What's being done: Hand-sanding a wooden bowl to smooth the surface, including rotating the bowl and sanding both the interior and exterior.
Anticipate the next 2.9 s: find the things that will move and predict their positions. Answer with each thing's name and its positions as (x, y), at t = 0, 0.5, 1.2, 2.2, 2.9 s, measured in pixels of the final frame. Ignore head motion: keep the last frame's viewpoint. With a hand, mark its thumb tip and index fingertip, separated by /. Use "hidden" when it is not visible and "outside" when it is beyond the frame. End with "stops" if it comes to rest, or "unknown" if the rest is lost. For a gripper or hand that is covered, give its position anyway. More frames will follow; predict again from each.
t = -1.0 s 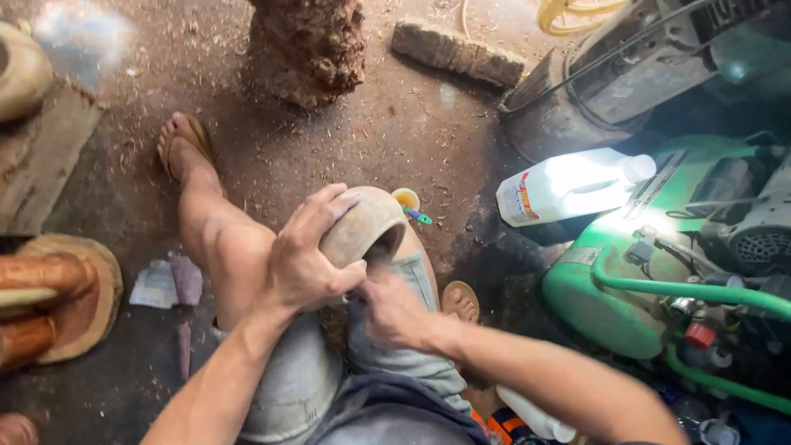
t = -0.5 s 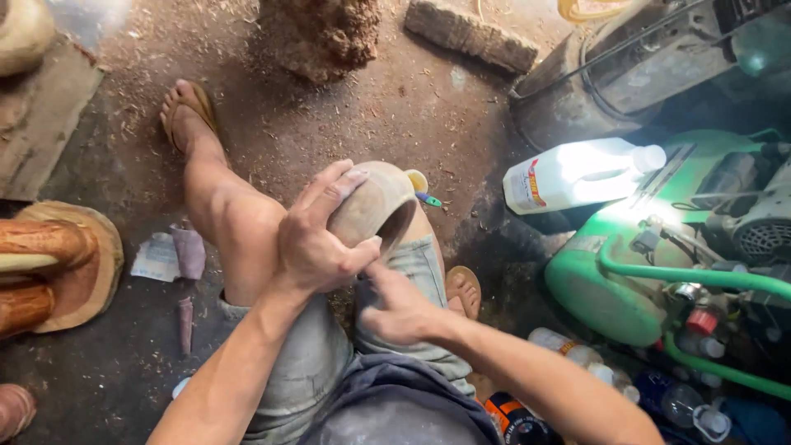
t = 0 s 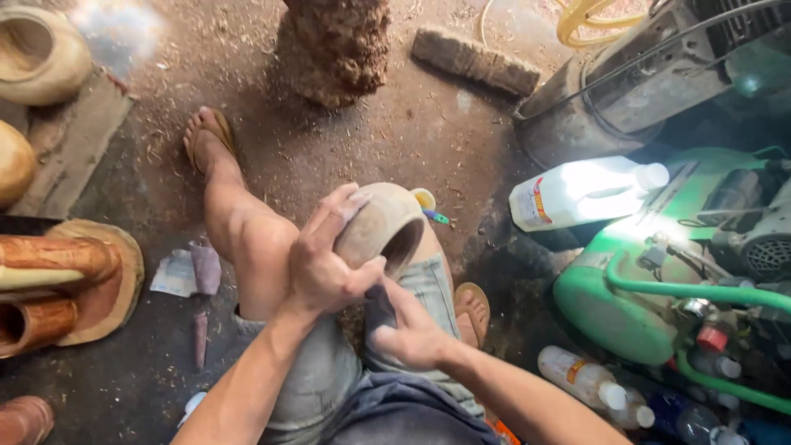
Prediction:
pale round wooden bowl: (381, 230) (373, 258) (398, 218) (388, 225) (370, 235)
dark folded sandpaper piece: (378, 308) (389, 281) (403, 247) hidden (379, 257)
left hand: (380, 264)/(372, 199) (421, 264)/(406, 202) (388, 244)/(379, 177) (386, 247)/(385, 188) (371, 252)/(361, 201)
right hand: (381, 333)/(359, 297) (405, 299)/(383, 274) (395, 294)/(379, 254) (375, 292)/(360, 281) (390, 301)/(360, 275)

